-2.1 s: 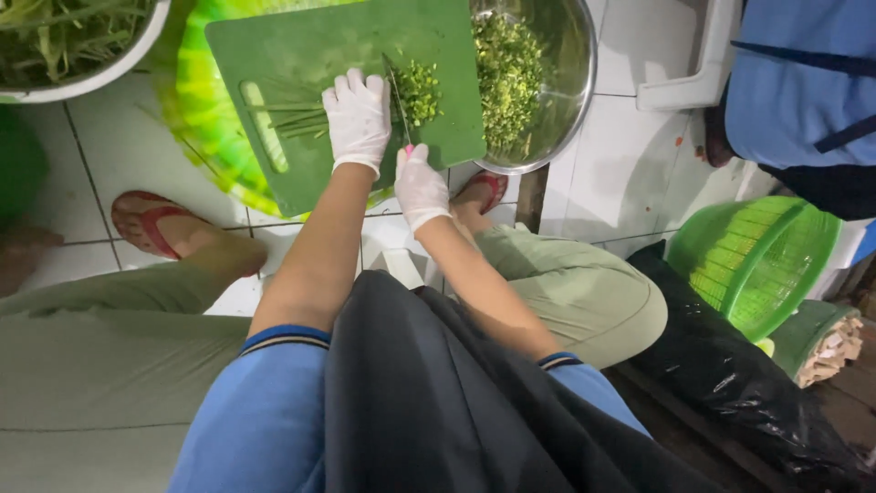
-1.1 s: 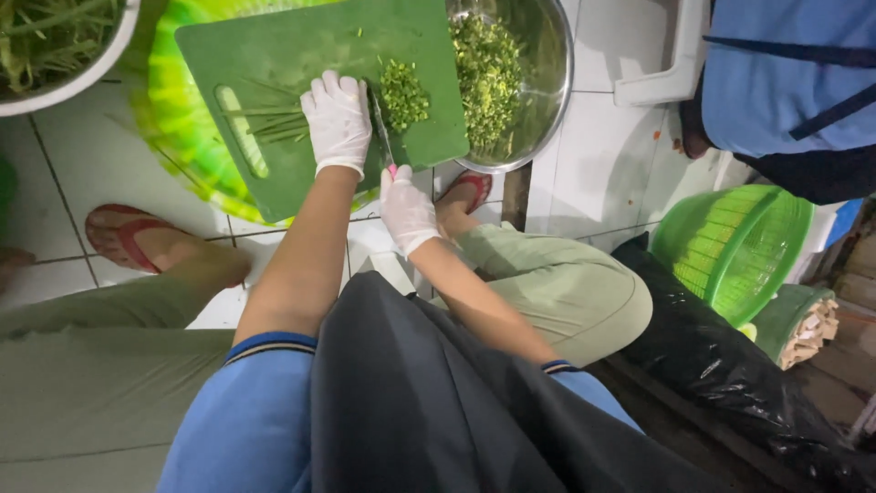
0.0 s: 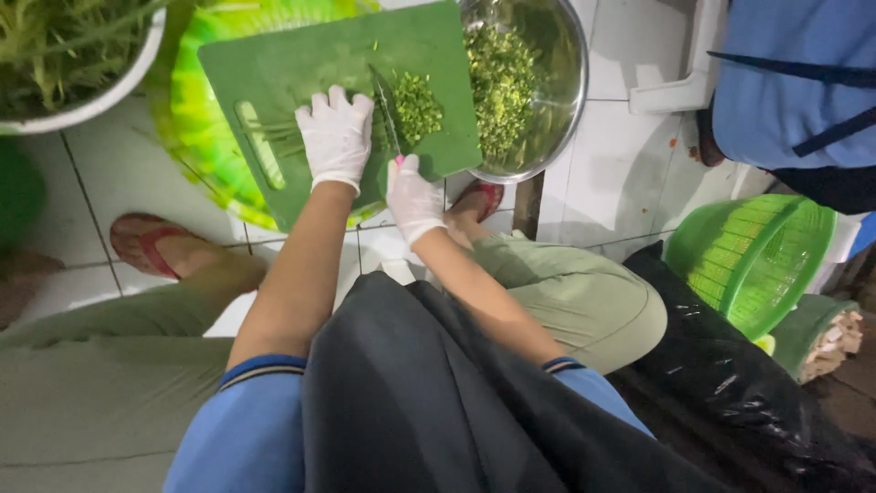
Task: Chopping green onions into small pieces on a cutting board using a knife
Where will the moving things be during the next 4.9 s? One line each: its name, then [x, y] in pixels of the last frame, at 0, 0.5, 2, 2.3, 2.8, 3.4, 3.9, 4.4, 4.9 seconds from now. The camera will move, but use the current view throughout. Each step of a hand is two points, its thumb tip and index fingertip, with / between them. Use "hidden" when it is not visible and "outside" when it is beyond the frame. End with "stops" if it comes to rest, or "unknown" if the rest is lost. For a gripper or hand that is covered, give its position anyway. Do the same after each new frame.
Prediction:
pink-handled kitchen knife: [387, 119] [380, 129] [370, 149] [384, 136] [466, 117] [368, 72] [459, 121] [516, 110] [409, 130]
left hand: [362, 114]/[355, 108] [357, 117]/[347, 112] [348, 106]/[337, 111] [349, 104]/[336, 108] [352, 100]/[338, 102] [361, 102]/[345, 108] stops
right hand: [393, 167]/[409, 171] [384, 175]/[401, 177] [372, 193]/[387, 194] [386, 178]/[404, 180] [462, 156]/[467, 168] [378, 118]/[393, 127] [452, 180]/[462, 150] [487, 172]/[498, 153] [433, 188]/[431, 164]

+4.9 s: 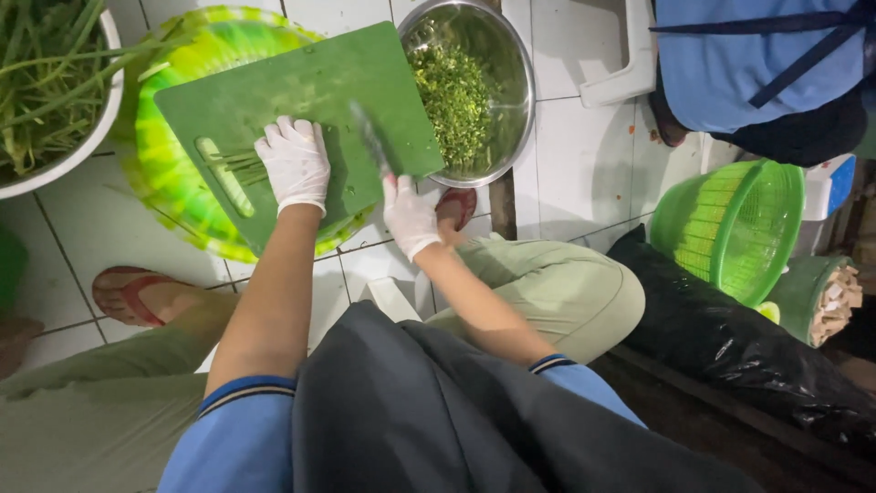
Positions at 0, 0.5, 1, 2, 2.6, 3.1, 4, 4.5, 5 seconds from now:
pink-handled kitchen knife: [372, 142] [433, 141] [377, 152] [325, 152] [331, 168] [329, 168] [328, 154] [397, 135] [382, 141]
bunch of green onion stalks: [264, 163] [266, 160] [262, 150] [260, 158] [267, 160] [266, 157] [284, 161] [304, 146] [310, 136]
left hand: [318, 128]/[307, 135] [317, 123]/[307, 132] [312, 110]/[302, 118] [302, 122]/[295, 128] [310, 128]/[297, 138] [303, 132]/[290, 138] [308, 177]/[296, 142] [336, 151]/[324, 122] [327, 181]/[310, 122]
right hand: [404, 193]/[399, 171] [442, 142]/[429, 155] [378, 192]/[391, 203] [337, 189]/[349, 199] [341, 197]/[356, 205] [345, 212]/[361, 209] [342, 196]/[362, 193] [400, 176]/[417, 175] [389, 181]/[396, 183]

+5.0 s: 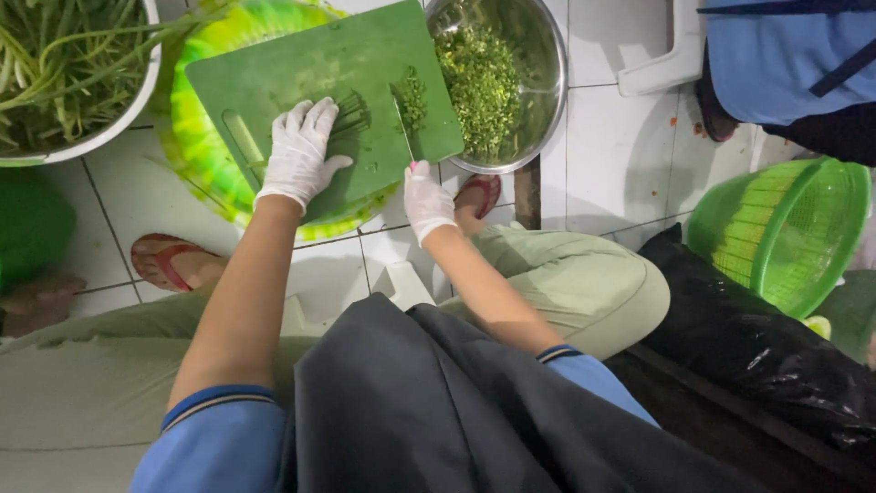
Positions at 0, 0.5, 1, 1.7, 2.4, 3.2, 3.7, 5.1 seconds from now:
pink-handled kitchen knife: [404, 129] [382, 129] [368, 124] [368, 117] [365, 123] [357, 136] [358, 139] [389, 129]
bunch of green onion stalks: [334, 119] [325, 126] [320, 132] [323, 120] [322, 112] [312, 140] [314, 134] [316, 130]
left hand: [348, 165]/[334, 105] [344, 135]/[338, 110] [348, 126]/[340, 110] [347, 108]/[340, 115] [345, 104]/[334, 114] [343, 122]/[335, 126] [341, 119]/[331, 122] [300, 157]/[298, 151]
right hand: [408, 168]/[416, 171] [392, 177]/[407, 179] [380, 168]/[393, 174] [381, 158]/[392, 167] [376, 169]/[390, 174] [374, 176]/[383, 184] [371, 176]/[383, 184] [401, 169]/[415, 175]

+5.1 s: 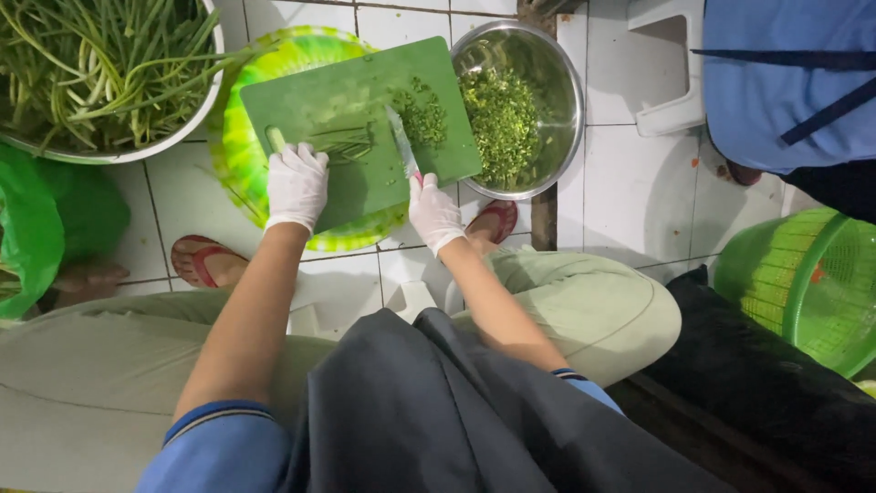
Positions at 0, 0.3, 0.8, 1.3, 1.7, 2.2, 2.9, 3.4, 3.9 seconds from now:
pink-handled kitchen knife: [402, 144] [399, 147] [396, 152] [392, 155] [388, 160] [379, 156] stops
left hand: [321, 168]/[319, 162] [319, 164]/[321, 173] [345, 163]/[345, 129] [353, 148]/[351, 120] [346, 139]/[352, 142] [358, 127]/[353, 119] [359, 125]/[354, 132] [356, 125]/[347, 133] [353, 129]/[344, 136]
right hand: [412, 180]/[426, 187] [408, 183]/[422, 189] [406, 187]/[419, 192] [402, 193]/[416, 194] [396, 195]/[411, 198] [388, 192]/[396, 202] [388, 196]/[395, 204] [384, 201]/[398, 204] [384, 192]/[400, 196]

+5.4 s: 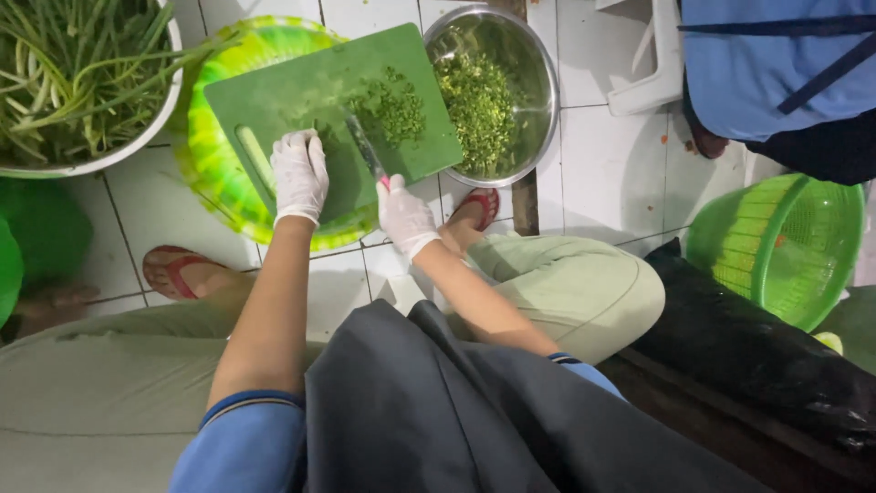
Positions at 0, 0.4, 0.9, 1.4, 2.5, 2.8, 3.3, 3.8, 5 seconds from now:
pink-handled kitchen knife: [365, 147] [352, 160] [341, 154] [366, 154] [358, 162] [363, 160] [373, 160] [364, 167] [345, 154]
left hand: [320, 141]/[319, 138] [330, 164]/[322, 143] [321, 151]/[320, 156] [322, 154]/[319, 149] [328, 125]/[317, 124] [309, 126]/[302, 121] [296, 166]/[300, 132] [331, 170]/[323, 128] [329, 157]/[319, 157]
right hand: [380, 187]/[392, 192] [370, 198]/[387, 199] [360, 188]/[367, 198] [380, 193]/[399, 190] [373, 198]/[395, 195] [377, 197]/[397, 196] [384, 196]/[404, 191] [376, 203]/[394, 205] [363, 190]/[374, 192]

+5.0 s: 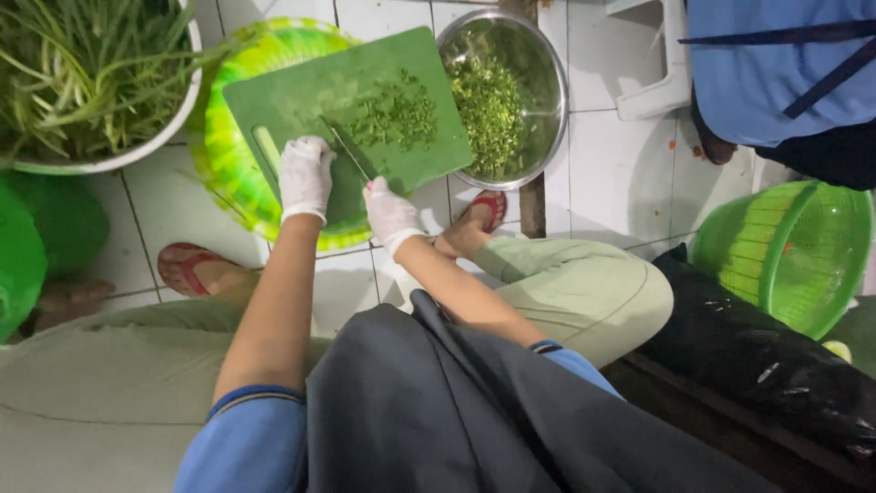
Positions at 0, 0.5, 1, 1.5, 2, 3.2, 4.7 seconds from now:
pink-handled kitchen knife: [352, 153] [353, 163] [364, 173] [361, 166] [368, 162] [365, 172] [356, 163]
left hand: [335, 157]/[326, 156] [329, 157]/[330, 157] [326, 157]/[330, 156] [331, 158]/[326, 152] [331, 159]/[321, 147] [325, 158]/[313, 151] [304, 156]/[291, 147]
right hand: [369, 189]/[379, 192] [369, 195]/[379, 201] [377, 207]/[392, 206] [373, 203]/[389, 204] [379, 197]/[393, 198] [374, 207]/[392, 203] [368, 201]/[382, 197]

